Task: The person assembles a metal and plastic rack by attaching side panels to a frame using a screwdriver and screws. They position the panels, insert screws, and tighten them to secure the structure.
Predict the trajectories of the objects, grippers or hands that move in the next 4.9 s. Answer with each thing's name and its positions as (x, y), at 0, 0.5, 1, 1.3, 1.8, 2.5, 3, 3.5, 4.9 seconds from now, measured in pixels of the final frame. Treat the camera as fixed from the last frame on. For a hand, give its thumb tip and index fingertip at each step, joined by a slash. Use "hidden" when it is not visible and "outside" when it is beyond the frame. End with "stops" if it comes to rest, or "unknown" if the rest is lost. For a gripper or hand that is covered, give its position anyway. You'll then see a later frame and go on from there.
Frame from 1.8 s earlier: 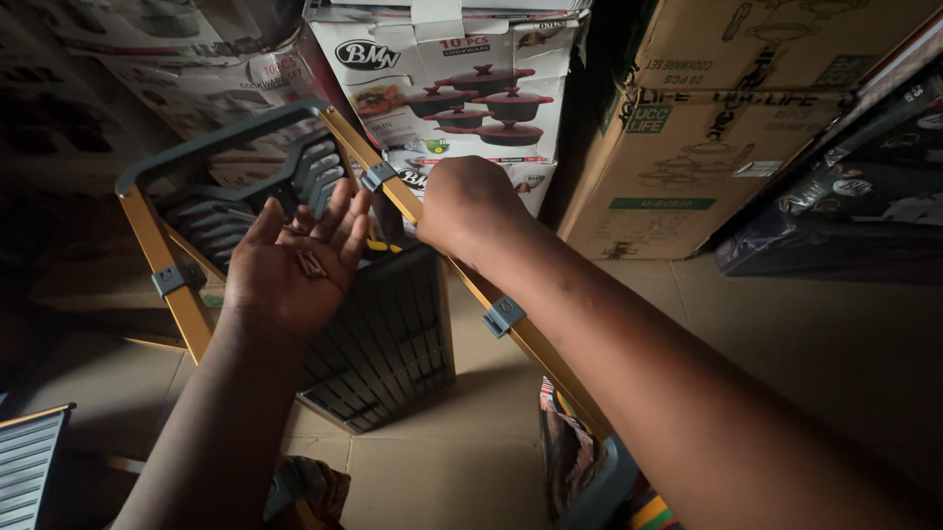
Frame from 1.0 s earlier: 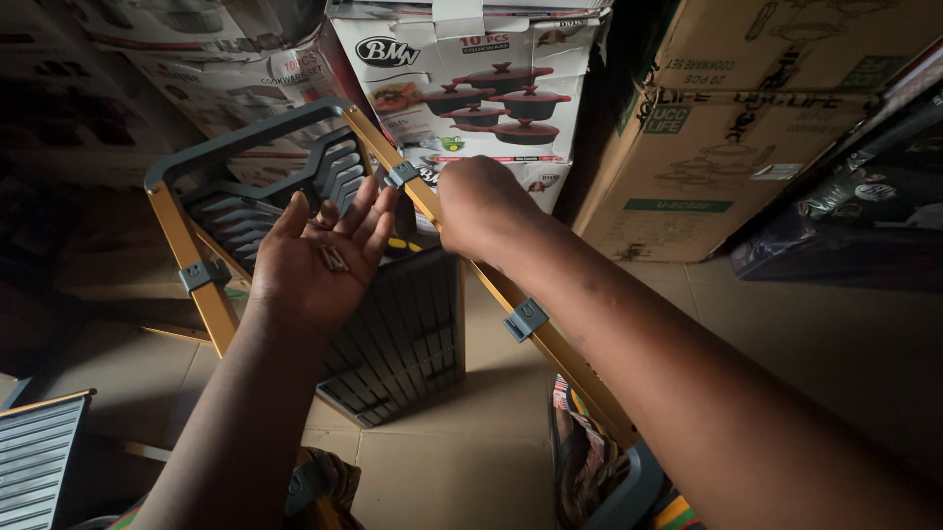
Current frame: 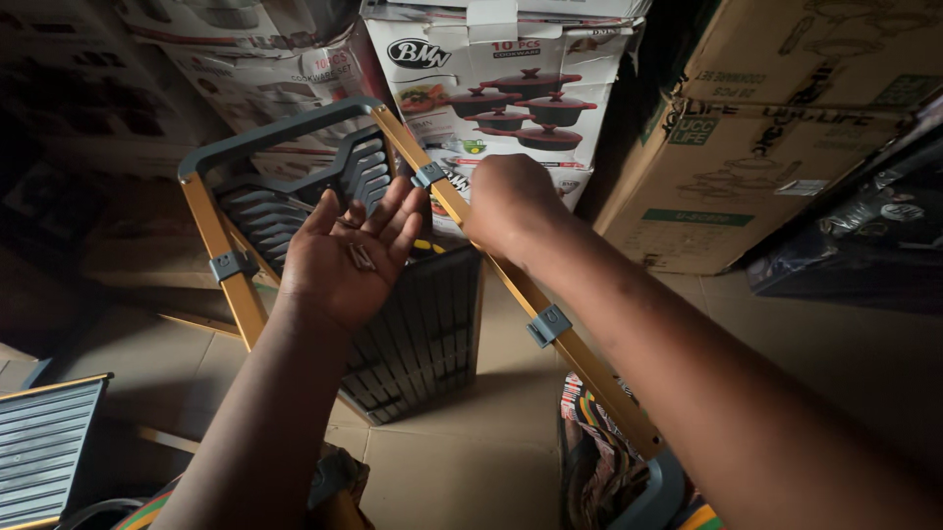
right hand: (481, 221)/(489, 207) (482, 229)/(476, 222) (480, 231)/(468, 227) (491, 224)/(505, 215) (489, 236)/(494, 223) (488, 228)/(503, 218) (486, 233)/(494, 221) (486, 233)/(492, 225) (487, 230)/(504, 234)

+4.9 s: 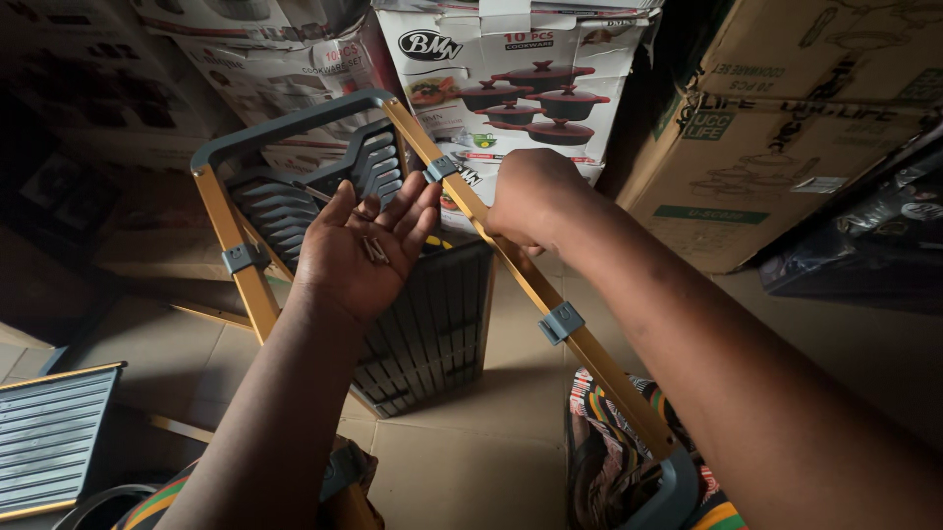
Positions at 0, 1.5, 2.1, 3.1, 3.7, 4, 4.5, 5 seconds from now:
right hand: (502, 224)/(519, 229) (503, 223)/(514, 209) (499, 219)/(513, 206) (505, 227)/(514, 214) (510, 227)/(517, 210) (498, 223)/(496, 217) (378, 223)/(392, 224) (379, 191)/(387, 199)

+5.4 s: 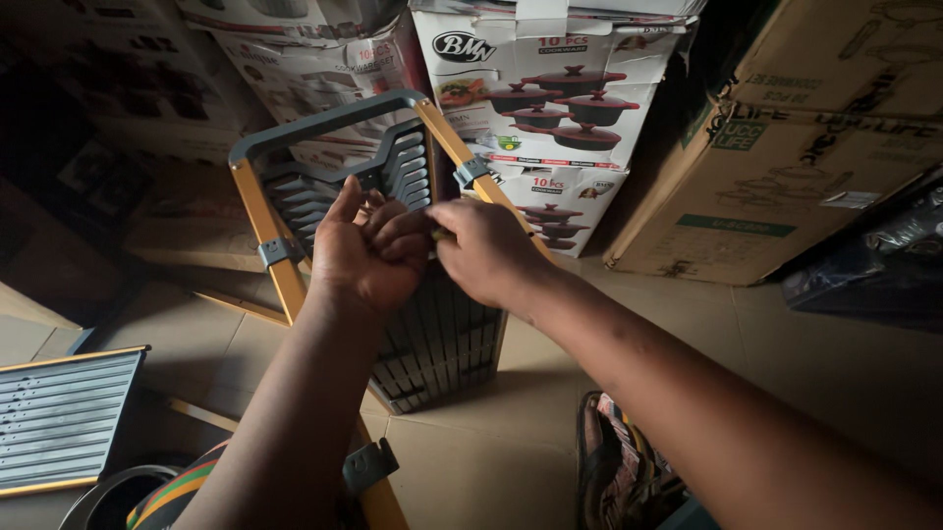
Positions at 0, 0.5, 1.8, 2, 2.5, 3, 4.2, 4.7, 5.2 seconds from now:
orange and gray rack frame with dish holder: (377, 177) (377, 177) (369, 212) (375, 214) (363, 205) (378, 186) (377, 209) stops
gray slatted tray with orange edges: (439, 327) (420, 331) (458, 320) (474, 319) (412, 371) (320, 375) (54, 444) outside outside
black and yellow screwdriver: hidden (348, 201) hidden hidden (303, 328) (181, 320) hidden outside outside
left hand: (346, 176)/(365, 205) (216, 136)/(245, 190) (309, 340)/(317, 353) (324, 352)/(322, 366) (355, 364)/(327, 334) (251, 368)/(228, 365) outside outside outside
right hand: (443, 239)/(433, 219) (438, 272)/(416, 234) (300, 372)/(338, 322) (312, 338)/(349, 305) (347, 294)/(380, 275) (355, 271)/(390, 260) (111, 367)/(125, 328) outside outside

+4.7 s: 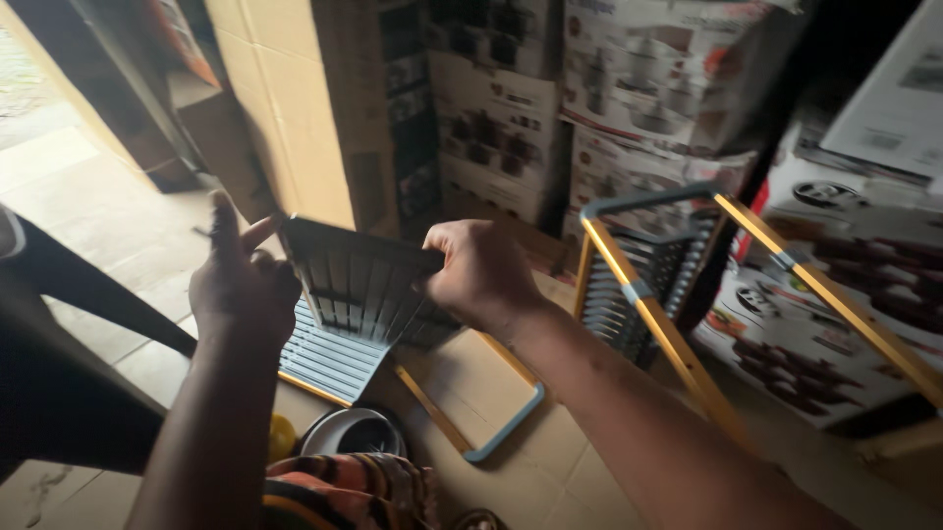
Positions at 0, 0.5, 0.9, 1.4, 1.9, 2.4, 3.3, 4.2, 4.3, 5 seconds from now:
orange and gray rack frame with dish holder: (656, 280) (656, 280) (656, 280) (656, 280) (656, 280) (656, 280) (656, 280) (652, 293) (652, 293) (631, 296)
gray slatted tray with orange edges: (358, 287) (304, 310) (331, 348) (316, 357) (327, 346) (335, 361) (328, 337) stops
black and yellow screwdriver: (221, 238) (148, 263) (282, 285) (216, 291) (231, 279) (288, 272) (347, 270) (576, 265) (588, 265) (582, 257)
handful of small screws: hidden hidden hidden (166, 320) (182, 310) (241, 301) hidden hidden hidden hidden
left hand: (228, 203)/(281, 228) (184, 219)/(197, 263) (220, 259)/(245, 269) (113, 307)/(146, 284) (118, 297)/(166, 268) (180, 275)/(226, 258) (272, 234)/(302, 261) (604, 260)/(587, 301) (623, 264)/(603, 303) (616, 262)/(617, 275)
right hand: (411, 279)/(428, 268) (354, 331)/(362, 325) (334, 388)/(337, 379) (348, 397)/(342, 401) (385, 373)/(384, 378) (374, 373)/(375, 376) (406, 283)/(396, 280) (689, 358)/(700, 329) (741, 333)/(759, 308) (794, 347)/(790, 326)

